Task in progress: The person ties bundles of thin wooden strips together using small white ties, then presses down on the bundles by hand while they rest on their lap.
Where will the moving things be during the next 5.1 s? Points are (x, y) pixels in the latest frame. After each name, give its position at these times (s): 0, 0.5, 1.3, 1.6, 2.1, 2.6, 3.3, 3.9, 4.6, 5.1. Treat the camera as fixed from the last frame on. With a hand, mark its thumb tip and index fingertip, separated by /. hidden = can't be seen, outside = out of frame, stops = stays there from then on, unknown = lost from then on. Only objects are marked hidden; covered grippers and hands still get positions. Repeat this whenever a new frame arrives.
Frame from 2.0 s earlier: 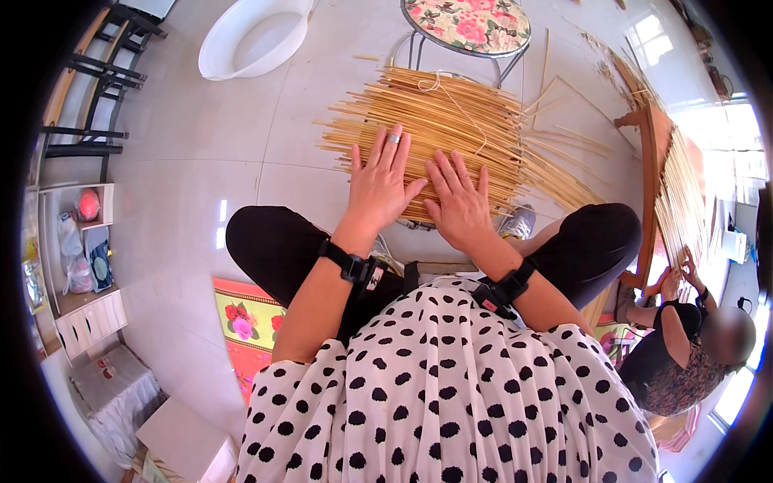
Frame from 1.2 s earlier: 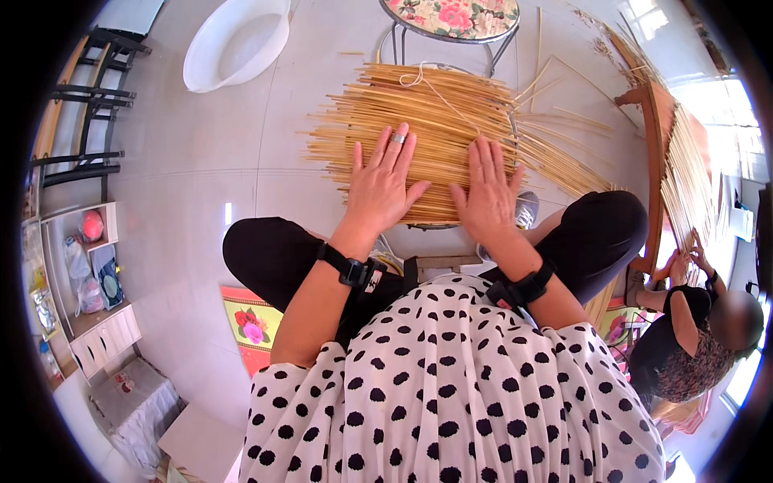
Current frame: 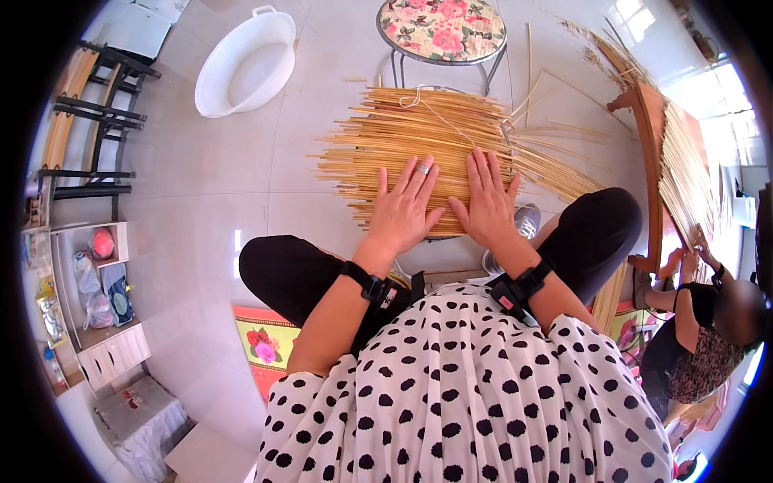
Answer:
left hand: (440, 209)/(434, 165) (440, 200)/(434, 159) (440, 225)/(439, 186) (435, 242)/(440, 204) (434, 211)/(427, 173) (438, 208)/(428, 163) (453, 245)/(458, 199) (428, 253)/(435, 214) (436, 245)/(435, 200) (442, 254)/(438, 209)
right hand: (453, 198)/(474, 156) (451, 189)/(472, 150) (452, 181)/(472, 145) (457, 182)/(477, 145) (456, 186)/(477, 149) (463, 205)/(476, 167) (446, 160)/(448, 125) (451, 157)/(454, 124) (450, 176)/(438, 154) (439, 193)/(430, 161)

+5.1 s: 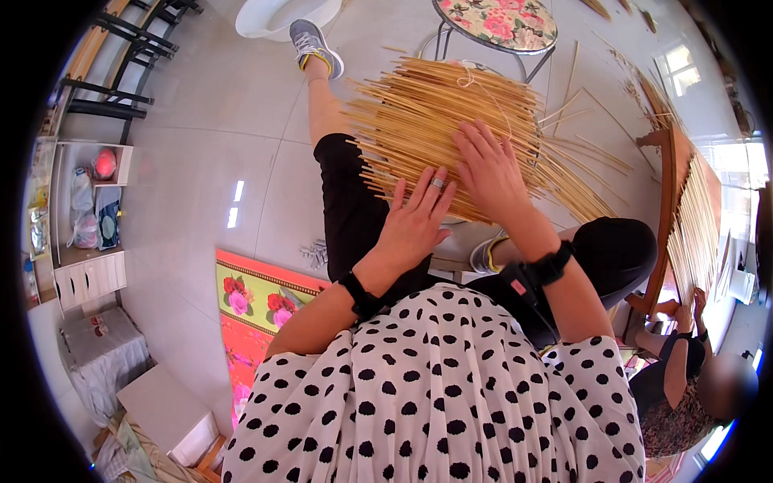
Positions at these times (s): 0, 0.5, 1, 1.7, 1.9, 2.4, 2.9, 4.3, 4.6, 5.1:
bundle of thin wooden strips: (442, 136) (449, 134) (452, 137) (449, 134) (453, 132) (456, 131) (454, 129) (457, 118) stops
left hand: (445, 235)/(452, 186) (429, 175)/(437, 142) (447, 183)/(446, 131) (454, 174)/(451, 125) (453, 178)/(452, 131) (433, 228)/(446, 175) (456, 212)/(465, 157) unknown
right hand: (457, 169)/(456, 135) (444, 218)/(452, 168) (466, 214)/(477, 171) (506, 169)/(513, 141) (493, 221)/(492, 194) (490, 224)/(491, 192) (476, 212)/(488, 170) (479, 224)/(483, 180) (480, 219)/(484, 174) (491, 204)/(494, 165)

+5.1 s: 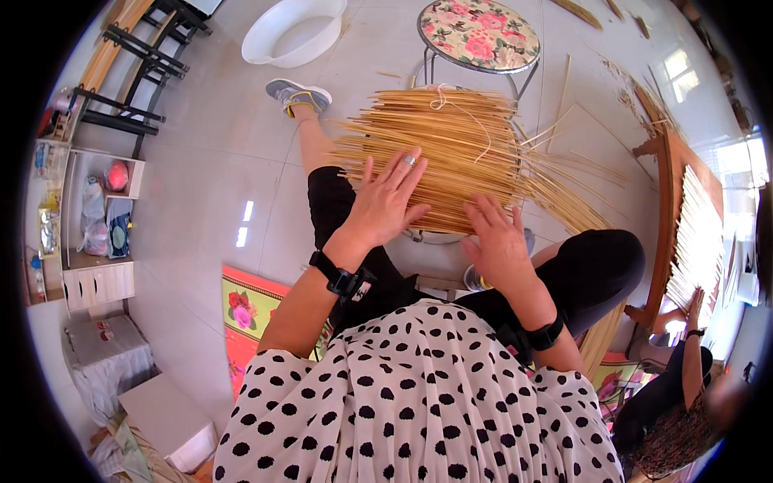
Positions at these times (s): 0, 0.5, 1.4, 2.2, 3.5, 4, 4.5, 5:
left hand: (425, 207)/(421, 158) (434, 191)/(424, 147) (427, 202)/(412, 152) (449, 188)/(447, 142) (445, 206)/(463, 165) (416, 221)/(420, 172) (420, 231)/(418, 180) (420, 230)/(416, 178)
right hand: (467, 241)/(470, 203) (449, 180)/(463, 143) (445, 181)/(463, 141) (457, 204)/(471, 164) (445, 247)/(461, 196) (464, 211)/(472, 175) (434, 157)/(441, 124) (436, 152)/(443, 121)

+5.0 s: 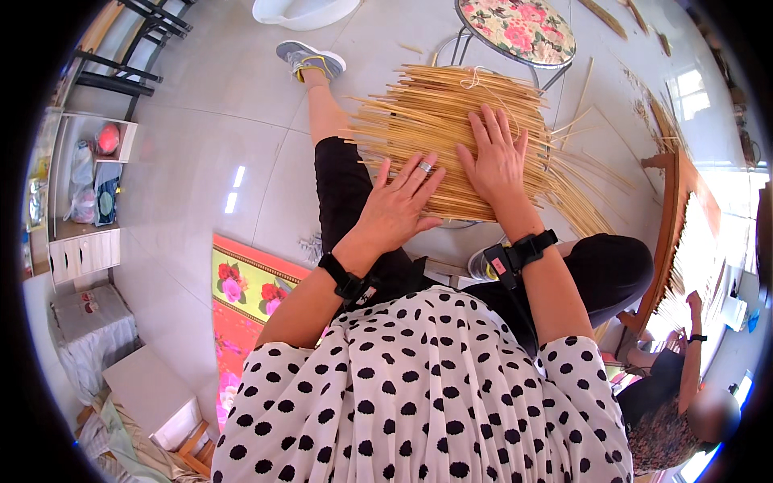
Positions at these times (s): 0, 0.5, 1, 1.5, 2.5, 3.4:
left hand: (437, 223)/(440, 169) (442, 177)/(436, 126) (446, 177)/(434, 126) (444, 176)/(434, 125) (454, 147)/(446, 101) (347, 158)/(318, 149)
right hand: (462, 144)/(474, 112) (466, 186)/(470, 149) (460, 204)/(470, 163) (467, 156)/(490, 123) (472, 152)/(494, 122) (609, 172)/(608, 161)

